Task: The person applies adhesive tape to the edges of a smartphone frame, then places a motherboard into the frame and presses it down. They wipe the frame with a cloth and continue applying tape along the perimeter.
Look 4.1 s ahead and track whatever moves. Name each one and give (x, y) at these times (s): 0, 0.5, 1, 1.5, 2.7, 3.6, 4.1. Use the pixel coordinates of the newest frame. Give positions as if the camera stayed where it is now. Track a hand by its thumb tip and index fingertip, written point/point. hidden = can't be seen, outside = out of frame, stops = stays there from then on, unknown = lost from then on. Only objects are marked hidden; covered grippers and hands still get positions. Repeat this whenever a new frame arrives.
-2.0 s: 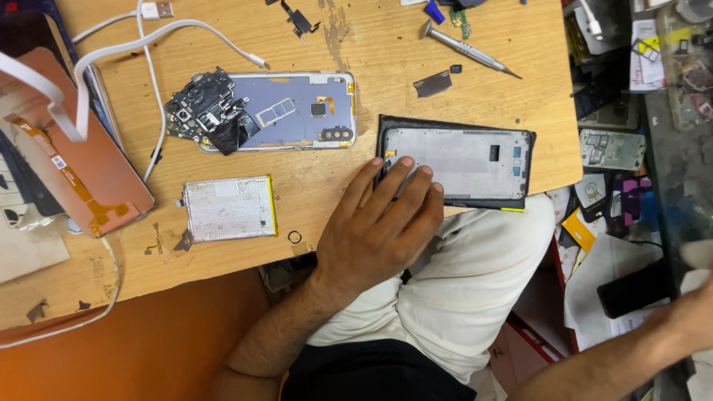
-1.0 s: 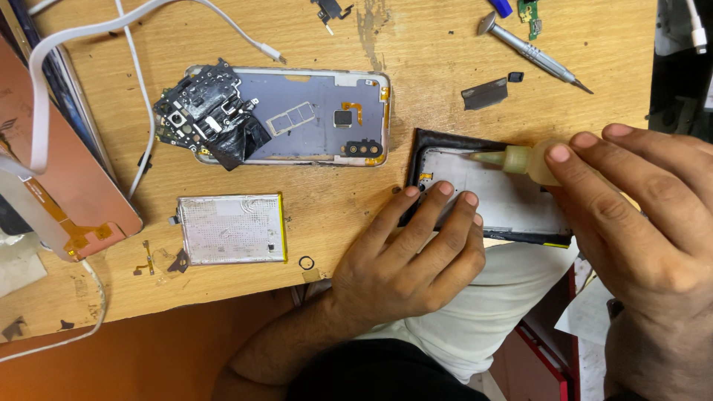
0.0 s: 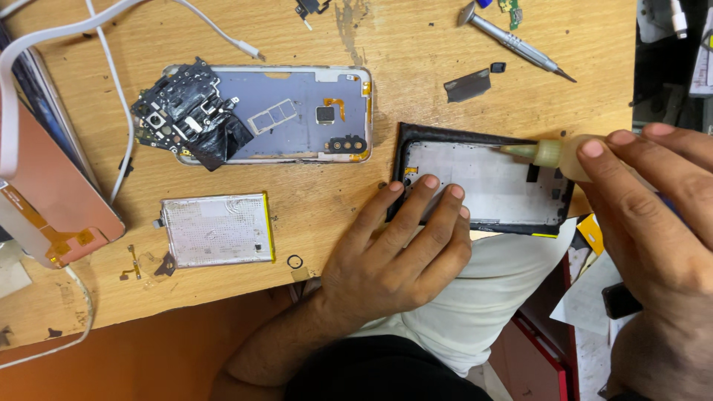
small squeeze bottle with needle nozzle: (572, 156) (605, 160) (706, 202) outside hidden hidden hidden
left hand: (452, 229)/(451, 220) (450, 230)/(447, 218) (452, 240)/(447, 210) (467, 231)/(466, 209) (471, 236)/(466, 209) (474, 215)/(463, 210) (469, 220)/(463, 208)
right hand: (588, 175)/(587, 145) (619, 169)/(624, 149) (693, 212)/outside outside (504, 92)/(514, 60) (514, 135)/(519, 114) (518, 135)/(520, 117)

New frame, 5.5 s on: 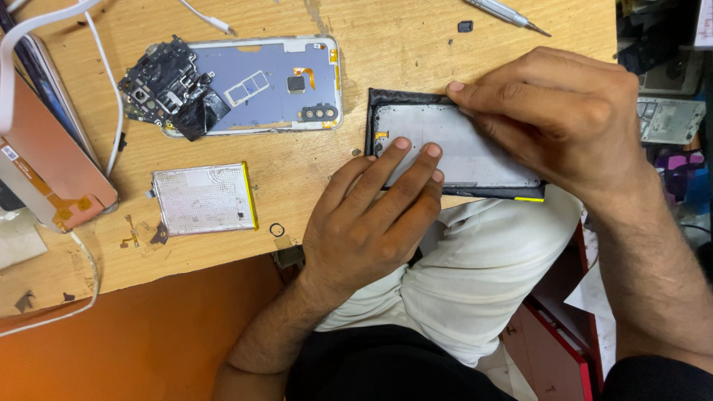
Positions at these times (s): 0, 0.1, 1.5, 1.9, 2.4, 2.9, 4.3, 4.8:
right hand: (459, 107)/(462, 95) (459, 103)/(464, 93) (453, 104)/(457, 101) (469, 104)/(472, 98) (470, 104)/(472, 98) (461, 101)/(467, 98) (469, 117)/(462, 110) (470, 113)/(460, 106)

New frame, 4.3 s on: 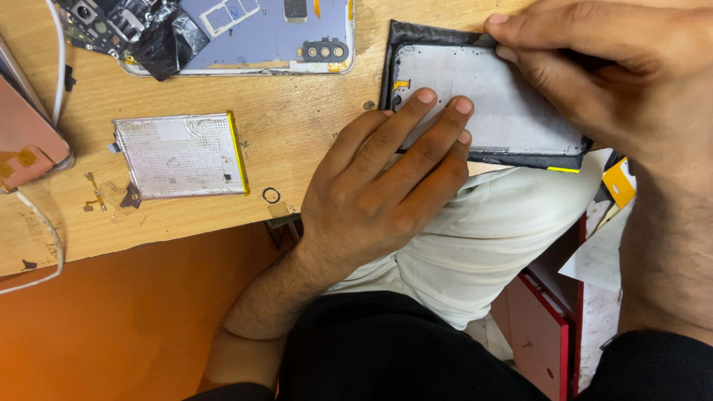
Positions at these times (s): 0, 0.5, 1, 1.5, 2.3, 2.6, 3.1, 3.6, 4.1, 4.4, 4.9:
right hand: (516, 61)/(510, 51) (518, 56)/(509, 45) (518, 57)/(508, 45) (523, 53)/(510, 41) (528, 54)/(509, 41) (518, 55)/(502, 43) (516, 60)/(501, 49) (514, 57)/(502, 46) (515, 51)/(503, 41) (506, 42)/(510, 41) (498, 44)/(501, 41)

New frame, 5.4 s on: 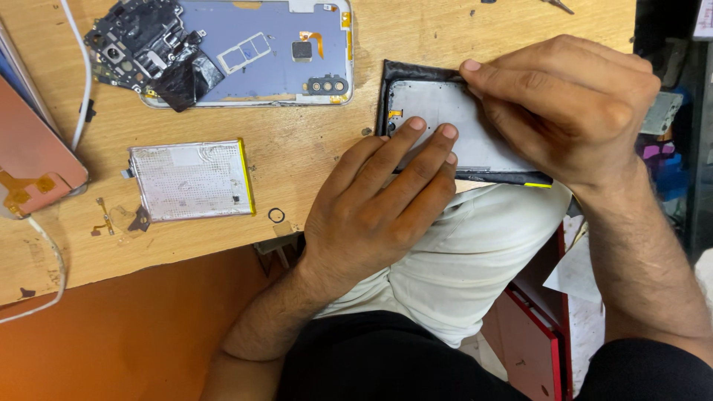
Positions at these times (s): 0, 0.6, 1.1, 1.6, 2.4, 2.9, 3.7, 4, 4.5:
right hand: (470, 78)/(477, 74) (465, 90)/(475, 87) (473, 91)/(477, 79) (467, 86)/(474, 71) (489, 78)/(490, 59) (482, 80)/(482, 64) (479, 88)/(483, 73) (478, 84)/(483, 72) (478, 82)/(478, 70)

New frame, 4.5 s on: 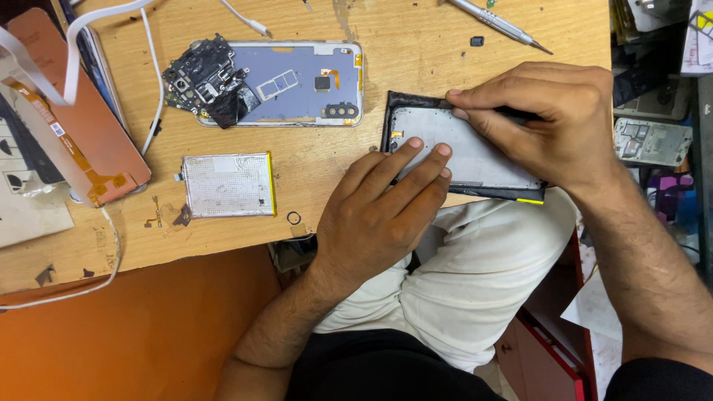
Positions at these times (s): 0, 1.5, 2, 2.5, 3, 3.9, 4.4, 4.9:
left hand: (440, 189)/(436, 177) (439, 192)/(436, 178) (439, 192)/(436, 178) (439, 192)/(434, 177) (442, 193)/(435, 177) (433, 186)/(433, 177) (440, 200)/(441, 183) (459, 216)/(447, 182)

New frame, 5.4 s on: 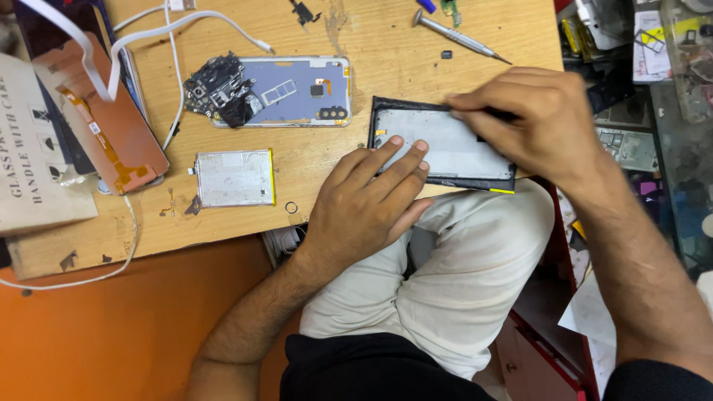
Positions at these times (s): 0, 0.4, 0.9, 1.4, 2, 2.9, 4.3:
thin dark metal scraper blade: (447, 108) (425, 101) (402, 62) stops
blue-grey cloth: hidden hidden outside (497, 157) (530, 327) (497, 294) (501, 142)
left hand: (428, 204)/(420, 170) (428, 200)/(418, 166) (432, 202)/(416, 170) (431, 200)/(419, 167) (521, 329)/(514, 291) (527, 329)/(511, 302) (456, 193)/(464, 174)
right hand: (457, 111)/(456, 102) (441, 96)/(438, 86) (424, 49)/(424, 28) (448, 6)/outside (528, 315)/(537, 295) (495, 321)/(512, 300) (467, 114)/(470, 98)

